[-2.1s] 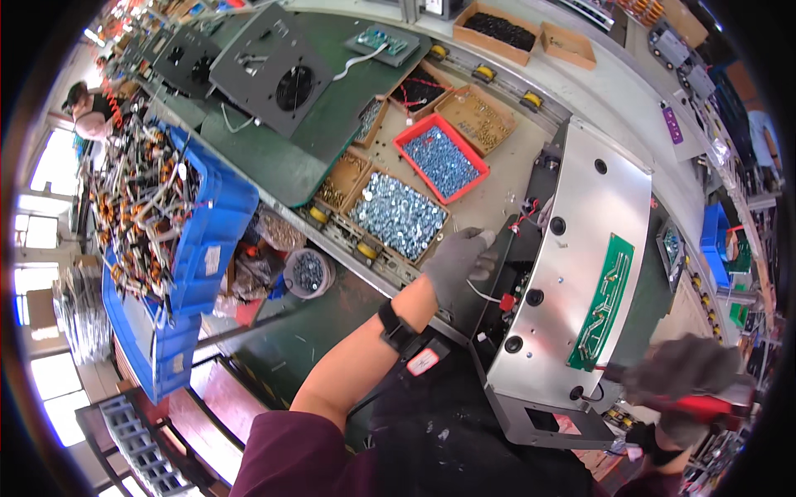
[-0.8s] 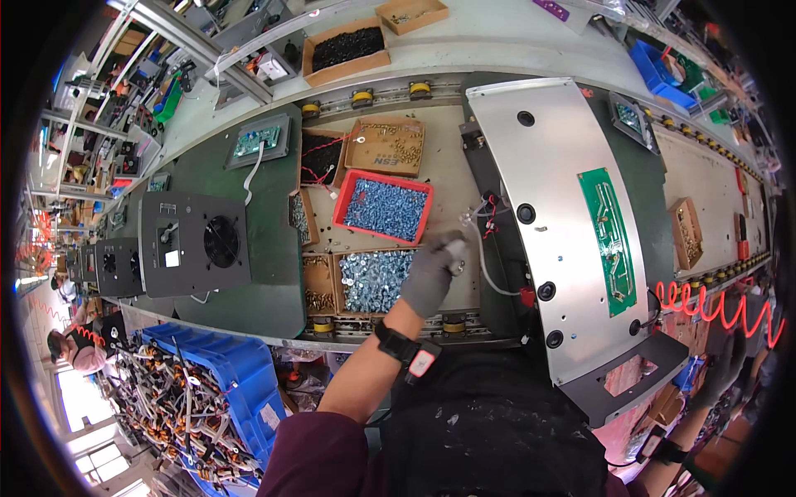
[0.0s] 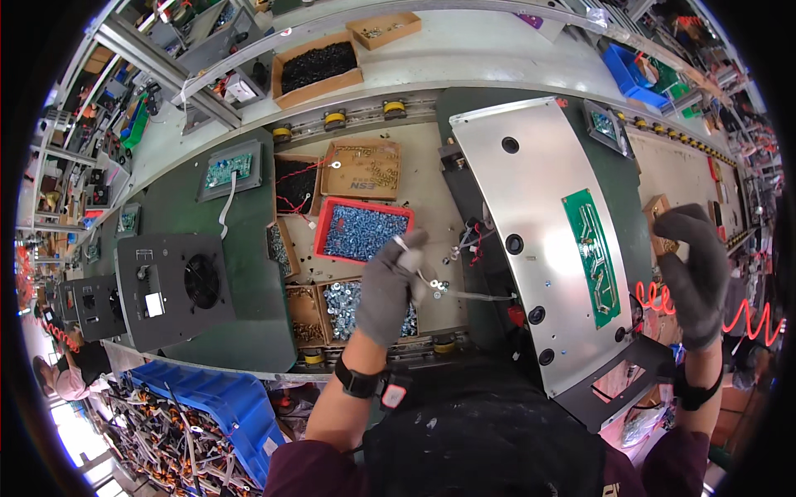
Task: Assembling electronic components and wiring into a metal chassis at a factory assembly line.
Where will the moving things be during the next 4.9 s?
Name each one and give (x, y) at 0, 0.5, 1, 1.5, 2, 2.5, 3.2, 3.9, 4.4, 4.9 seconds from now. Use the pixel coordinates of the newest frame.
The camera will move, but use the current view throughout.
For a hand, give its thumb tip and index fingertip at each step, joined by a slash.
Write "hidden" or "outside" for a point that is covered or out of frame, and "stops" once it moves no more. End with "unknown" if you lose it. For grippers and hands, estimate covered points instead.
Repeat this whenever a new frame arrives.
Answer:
gray ribbon cable: (445, 290) (513, 320) (517, 327) (522, 335) (517, 321) hidden hidden hidden hidden hidden
left hand: (418, 252)/(426, 242) (517, 319)/(526, 319) (531, 321)/(525, 320) (533, 313)/(536, 322) (505, 316)/(510, 315) (519, 125)/(503, 135) (498, 132)/(504, 133) (519, 193)/(531, 174) (507, 186)/(520, 172) (504, 189)/(519, 181)
right hand: (665, 266)/(666, 226) (571, 297)/(563, 276) (557, 325)/(548, 310) (559, 321)/(550, 309) (560, 328)/(546, 314) (607, 208)/(610, 193) (600, 157)/(597, 146) (553, 173)/(554, 152) (542, 174)/(544, 145) (546, 172)/(546, 149)

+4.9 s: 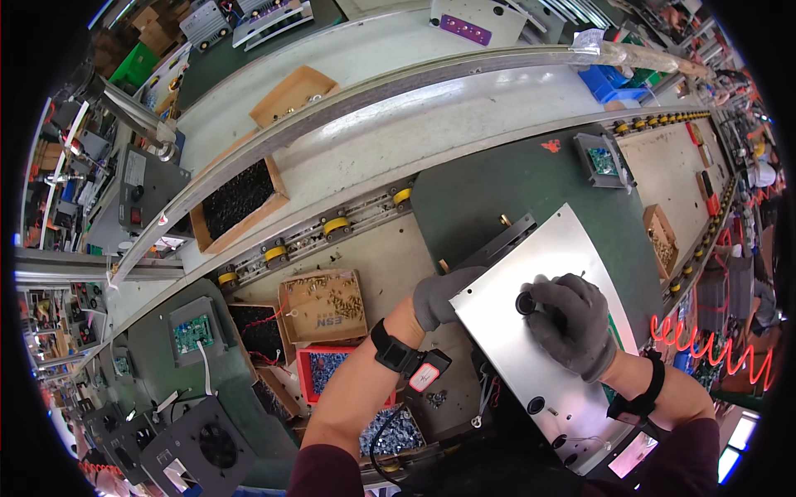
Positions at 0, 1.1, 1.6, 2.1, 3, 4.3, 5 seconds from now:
chassis with silver plate and green circuit board: (545, 354) (545, 354) (545, 354) (597, 381) (640, 240) hidden hidden
dark gray chassis with fan: (199, 450) (199, 450) (199, 450) (199, 450) (199, 450) (199, 450) (240, 456)
short red lead with white connector: hidden (526, 299) (562, 322) (605, 349) (605, 349) hidden hidden
green pallet board: (510, 199) (510, 199) (510, 199) (616, 257) (672, 195) hidden hidden
green pallet board: (211, 383) (211, 383) (211, 383) (211, 383) hidden (223, 407) (270, 393)
left hand: (488, 313)/(504, 289) (484, 305)/(500, 275) (480, 303)/(483, 268) (488, 411)/(476, 406) (618, 330)/(597, 327) (296, 447)/(287, 448) (348, 443)/(303, 449)
right hand: (537, 318)/(536, 292) (532, 315)/(531, 283) (523, 315)/(524, 302) (647, 494)/(662, 464) (627, 394)/(633, 393) (580, 311)/(591, 290) (546, 279)/(544, 274)

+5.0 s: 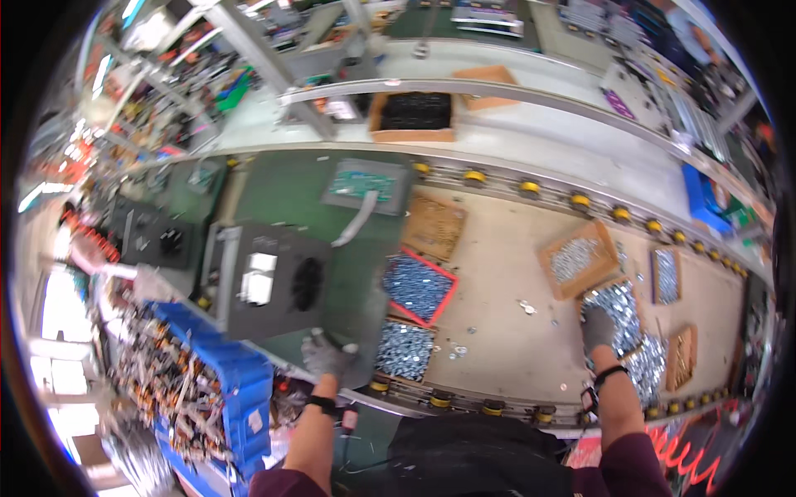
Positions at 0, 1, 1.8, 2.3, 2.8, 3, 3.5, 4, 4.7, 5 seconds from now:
dark gray chassis with fan: (276, 281) (550, 344) stops
green pallet board: (336, 261) (507, 257) stops
twisted red wire with ring terminal: hidden hidden (289, 224) (263, 198) (365, 339) (391, 324) (367, 383) (365, 396) (398, 364) (352, 282)
terminal bolt with black base: hidden hidden hidden hidden hidden hidden (396, 365) (387, 354) (435, 342) hidden
left hand: (354, 349)/(313, 330) (320, 290)/(319, 292) (317, 234)/(312, 231) (269, 205)/(276, 206) (383, 325)/(394, 317) (355, 299)/(378, 292) (395, 350)/(408, 342) (397, 352)/(410, 337) (410, 338)/(410, 342) (336, 249)/(344, 258)
right hand: (586, 321)/(586, 317) (595, 355)/(596, 348) (600, 442)/(608, 429) (575, 411)/(582, 398) (414, 348)/(423, 340) (445, 371)/(452, 371) (449, 357)/(456, 346) (371, 365)/(369, 347) (427, 345)/(422, 324) (433, 379)/(434, 370)

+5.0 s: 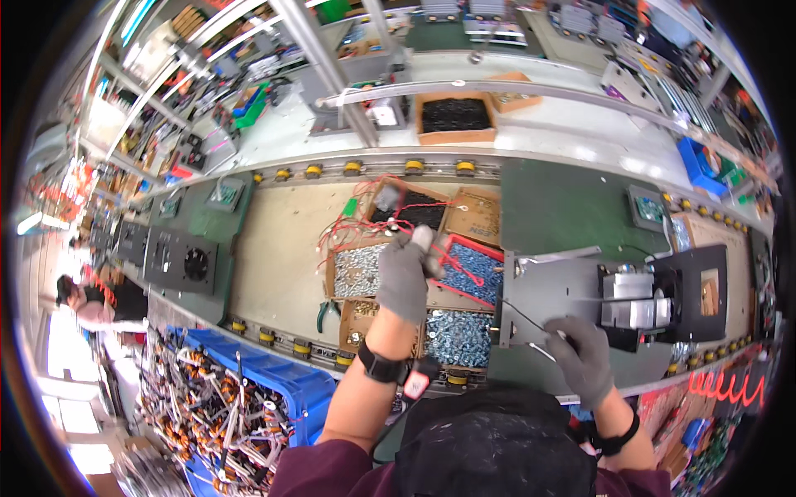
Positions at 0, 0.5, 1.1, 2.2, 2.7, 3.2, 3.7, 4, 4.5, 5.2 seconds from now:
twisted red wire with ring terminal: (454, 263) (368, 244) hidden hidden hidden hidden hidden hidden hidden hidden
copper toroidal inductor with white leads: hidden hidden (191, 430) (184, 484) (135, 293) (322, 295) (341, 260) (439, 215) (514, 276) (527, 338)
terminal bolt with black base: hidden hidden hidden hidden hidden hidden (505, 309) (541, 302) hidden hidden
left hand: (438, 231)/(441, 241) (337, 226)/(338, 229) (191, 414)/(193, 412) (192, 485)/(174, 484) (77, 322)/(111, 266) (256, 185)/(276, 263) (280, 173)/(304, 235) (415, 111)/(436, 177) (525, 198)/(523, 239) (571, 259)/(541, 310)
right hand: (555, 336)/(552, 328) (594, 351)/(591, 340) (512, 297)/(508, 296) (498, 287)/(496, 273) (512, 306)/(504, 291) (533, 278)/(517, 280) (513, 306)/(497, 301) (533, 308)/(534, 292) (533, 351)/(534, 343) (531, 383)/(525, 371)

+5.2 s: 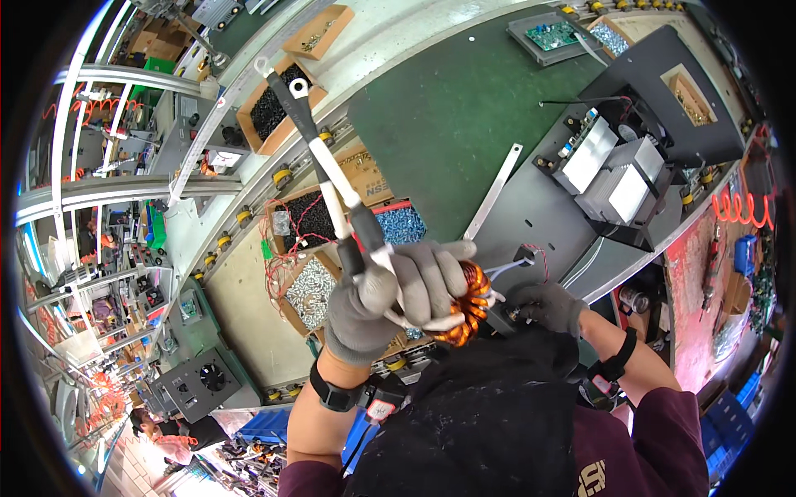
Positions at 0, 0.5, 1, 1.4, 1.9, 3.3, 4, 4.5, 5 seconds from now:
copper toroidal inductor with white leads: (463, 304) (472, 346) (471, 346) (464, 347) (465, 332) (542, 230) (551, 247) (560, 254) (563, 256)
left hand: (377, 272)/(407, 328) (382, 329)/(412, 379) (381, 336)/(410, 387) (368, 352)/(403, 392) (386, 369)/(426, 376) (531, 243)/(552, 204) (540, 256)/(549, 227) (550, 248)/(556, 230) (557, 253)/(563, 235)
right hand: (523, 312)/(511, 302) (514, 307)/(516, 307) (510, 303)/(517, 296) (509, 297)/(508, 297) (510, 297)/(514, 296) (533, 250)/(553, 222) (565, 297)/(543, 304) (526, 297)/(529, 282) (549, 314)/(536, 298)

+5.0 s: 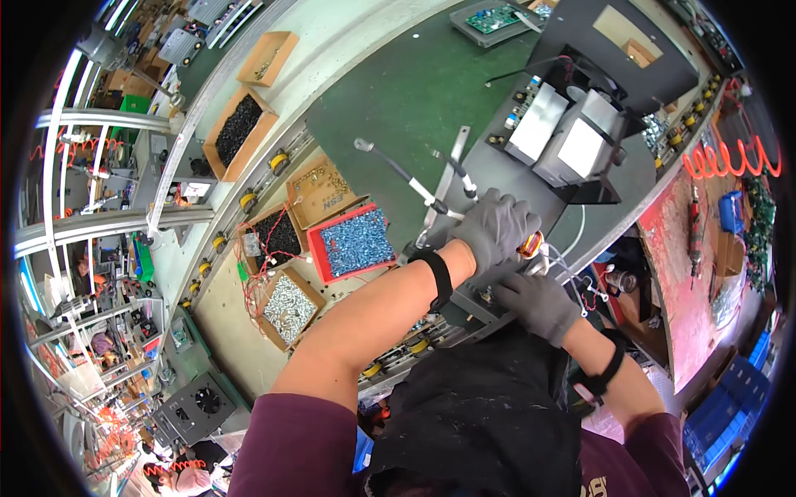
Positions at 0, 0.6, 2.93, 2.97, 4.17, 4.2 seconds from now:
dark gray chassis with fan: (560, 155) (562, 148) (505, 128) stops
red pneumatic screwdriver: (695, 224) (695, 224) (695, 224) (695, 224) (600, 304) (591, 313)
copper toroidal inductor with white leads: (527, 244) (531, 241) (473, 211) stops
left hand: (517, 241)/(520, 222) (520, 247)/(525, 223) (293, 313)/(293, 308) (287, 316)/(289, 312) (445, 296)/(482, 298) (438, 299)/(477, 301)
right hand: (515, 304)/(498, 289) (623, 134)/(619, 113) (652, 262)/(649, 248) (655, 260)/(653, 247) (630, 335)/(585, 303) (623, 343)/(578, 311)

